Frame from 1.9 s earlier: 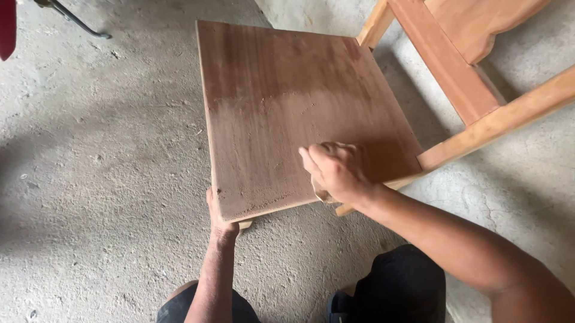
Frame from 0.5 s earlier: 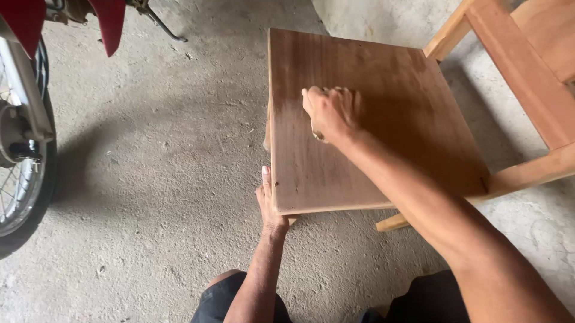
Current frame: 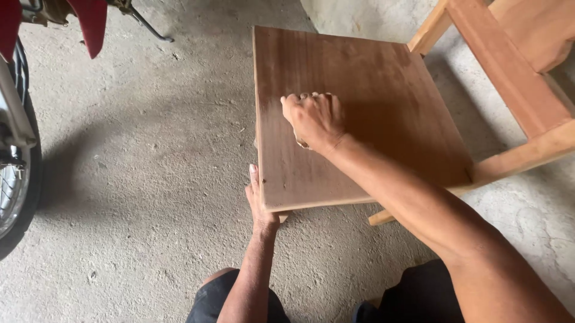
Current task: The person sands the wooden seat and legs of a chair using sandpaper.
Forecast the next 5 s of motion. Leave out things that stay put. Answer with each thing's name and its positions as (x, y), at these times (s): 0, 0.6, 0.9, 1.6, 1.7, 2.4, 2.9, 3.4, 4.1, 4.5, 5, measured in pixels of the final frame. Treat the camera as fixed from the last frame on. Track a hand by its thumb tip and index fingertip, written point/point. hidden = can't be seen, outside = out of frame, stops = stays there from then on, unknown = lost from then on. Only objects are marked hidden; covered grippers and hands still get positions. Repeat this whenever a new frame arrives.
wooden chair: (352, 109) (349, 111) (348, 108) (346, 102) (345, 108) (345, 106) (349, 108) (347, 112) (352, 101) (342, 107) (338, 107)
folded sandpaper: (301, 141) (303, 159) (306, 161) (309, 147) (320, 189) (325, 163) (334, 188) (348, 199) (329, 148) (349, 184) (347, 170)
left hand: (252, 168)/(275, 180) (252, 171)/(275, 181) (251, 169)/(275, 182) (251, 170)/(272, 181) (252, 171)/(277, 182) (253, 172)/(273, 186) (251, 174)/(276, 186) (253, 178)/(270, 181) (259, 183)/(260, 168) (257, 184)/(262, 174) (252, 192)/(256, 182)
right hand: (287, 106)/(300, 119) (291, 122)/(304, 134) (290, 122)/(303, 138) (300, 112)/(313, 127) (303, 140)/(316, 153) (308, 125)/(322, 139) (313, 144)/(328, 160) (326, 153)/(344, 171) (323, 111)/(332, 126) (337, 138)/(349, 156) (339, 133)/(349, 151)

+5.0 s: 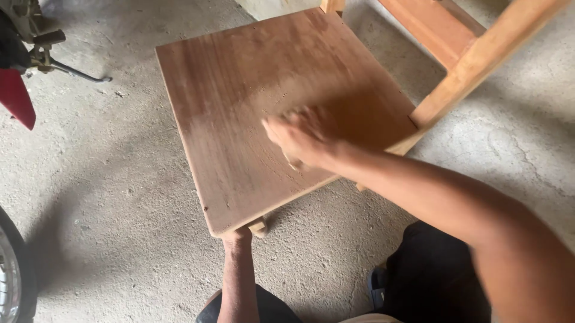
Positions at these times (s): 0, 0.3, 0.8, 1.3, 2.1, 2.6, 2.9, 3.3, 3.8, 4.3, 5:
folded sandpaper: (294, 161) (309, 182) (316, 174) (319, 177) (298, 143) (305, 123) (347, 159) (326, 121) (339, 110) (349, 109) (333, 152)
left hand: (220, 209)/(224, 197) (227, 214)/(223, 198) (221, 208)/(230, 200) (224, 216)/(225, 201) (232, 213)/(231, 203) (240, 211)/(226, 196) (248, 219)/(225, 198) (234, 219)/(231, 209) (231, 215)/(229, 205) (242, 221)/(231, 209) (228, 212)/(226, 199)
right hand: (273, 128)/(289, 142) (287, 138)/(300, 152) (295, 130)/(308, 146) (300, 135)/(311, 144) (286, 107)/(296, 120) (284, 88)/(301, 103) (319, 118)/(336, 131) (324, 97)/(333, 103) (347, 87)/(349, 94) (349, 80)/(356, 88) (315, 112)/(330, 125)

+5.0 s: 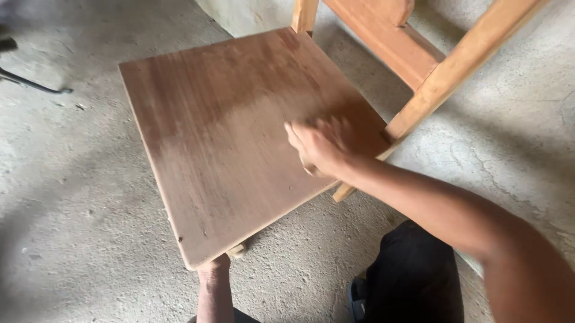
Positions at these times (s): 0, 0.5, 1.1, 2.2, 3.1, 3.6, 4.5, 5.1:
folded sandpaper: (310, 168) (297, 193) (301, 206) (245, 208) (205, 174) (190, 166) (195, 175) (186, 173)
left hand: (204, 233)/(202, 219) (208, 240)/(200, 222) (201, 230)/(209, 220) (182, 218)/(219, 220) (186, 216)/(202, 211) (193, 217)/(196, 208) (182, 216)/(217, 217) (180, 218)/(215, 216)
right hand: (291, 129)/(306, 141) (270, 151)/(289, 165) (262, 165)/(280, 176) (203, 169)/(223, 178) (182, 146)/(202, 157) (162, 137)/(184, 151) (163, 146)/(184, 157) (148, 142)/(175, 157)

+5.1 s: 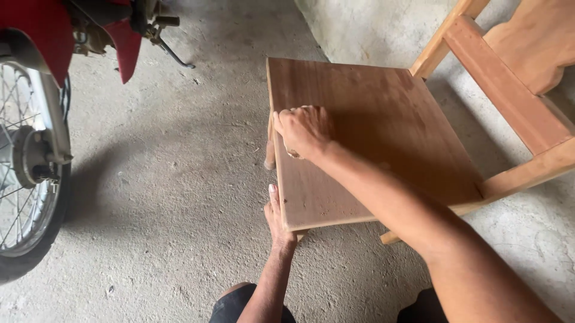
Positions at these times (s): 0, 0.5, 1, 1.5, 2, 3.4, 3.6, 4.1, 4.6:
wooden chair: (359, 132) (360, 133) (360, 130) (360, 129) (363, 130) (374, 138) (393, 140) (387, 149) (382, 148)
folded sandpaper: (292, 153) (288, 157) (286, 158) (281, 158) (277, 172) (442, 201) (470, 195) (420, 247) (422, 265)
left hand: (270, 187)/(293, 199) (271, 188)/(292, 198) (270, 188)/(288, 200) (274, 190)/(283, 195) (285, 196)/(269, 186) (285, 200)/(282, 189) (321, 224)/(308, 207) (312, 157)/(318, 155) (295, 161)/(294, 157)
right hand: (277, 117)/(290, 136) (276, 122)/(288, 135) (275, 124)/(287, 141) (264, 127)/(280, 143) (261, 140)/(276, 157) (460, 164)/(460, 186) (483, 154)/(486, 176) (401, 195)/(416, 217) (395, 207)/(411, 230)

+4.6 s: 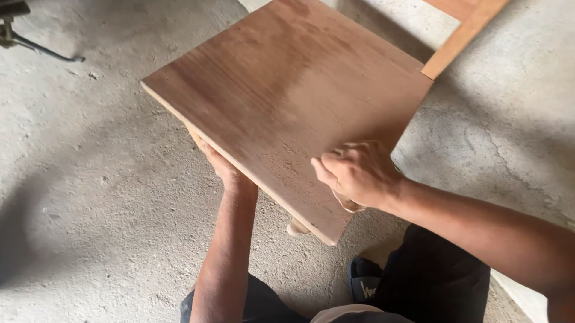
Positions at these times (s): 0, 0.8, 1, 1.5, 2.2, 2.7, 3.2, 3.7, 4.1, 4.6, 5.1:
wooden chair: (292, 92) (303, 81) (297, 88) (307, 91) (262, 77) (254, 84) (258, 81) (254, 77) (249, 83) (253, 86) (248, 84)
folded sandpaper: (348, 203) (297, 170) (372, 201) (392, 162) (359, 121) (307, 162) (260, 168) (261, 170) (350, 130) (367, 122) (339, 111)
left hand: (198, 139)/(206, 132) (184, 117)/(201, 100) (175, 128)/(194, 109) (186, 142)/(197, 122) (177, 208)/(192, 203) (149, 170)/(160, 151) (149, 172)/(156, 159) (153, 171)/(157, 161) (162, 166)/(161, 155) (163, 174)/(165, 161) (156, 174)/(161, 160)
right hand: (310, 155)/(332, 172) (277, 130)/(298, 150) (351, 152)/(362, 172) (411, 118)/(406, 150) (339, 82)/(352, 94) (277, 131)/(293, 141) (233, 135)/(258, 148) (233, 135)/(254, 150) (318, 96)/(333, 112) (337, 83)/(354, 100) (320, 87)/(318, 89)

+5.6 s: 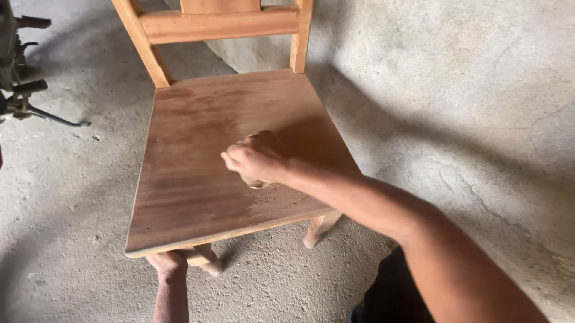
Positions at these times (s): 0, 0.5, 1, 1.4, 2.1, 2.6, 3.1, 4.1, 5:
folded sandpaper: (255, 183) (253, 179) (273, 165) (325, 153) (308, 173) (355, 193) (355, 200) (284, 209) (332, 190)
left hand: (150, 232)/(156, 217) (147, 232)/(153, 220) (158, 227)/(165, 220) (163, 233)/(170, 223) (163, 226)/(170, 217) (155, 229)/(162, 217) (153, 231)/(161, 219) (149, 227)/(157, 214) (158, 229)/(162, 218)
right hand: (238, 153)/(249, 162) (226, 150)/(240, 161) (250, 134)/(258, 144) (299, 124)/(312, 136) (284, 142)/(292, 152) (323, 158)/(335, 169) (322, 170)/(334, 182) (266, 178)/(284, 188) (303, 158)/(319, 171)

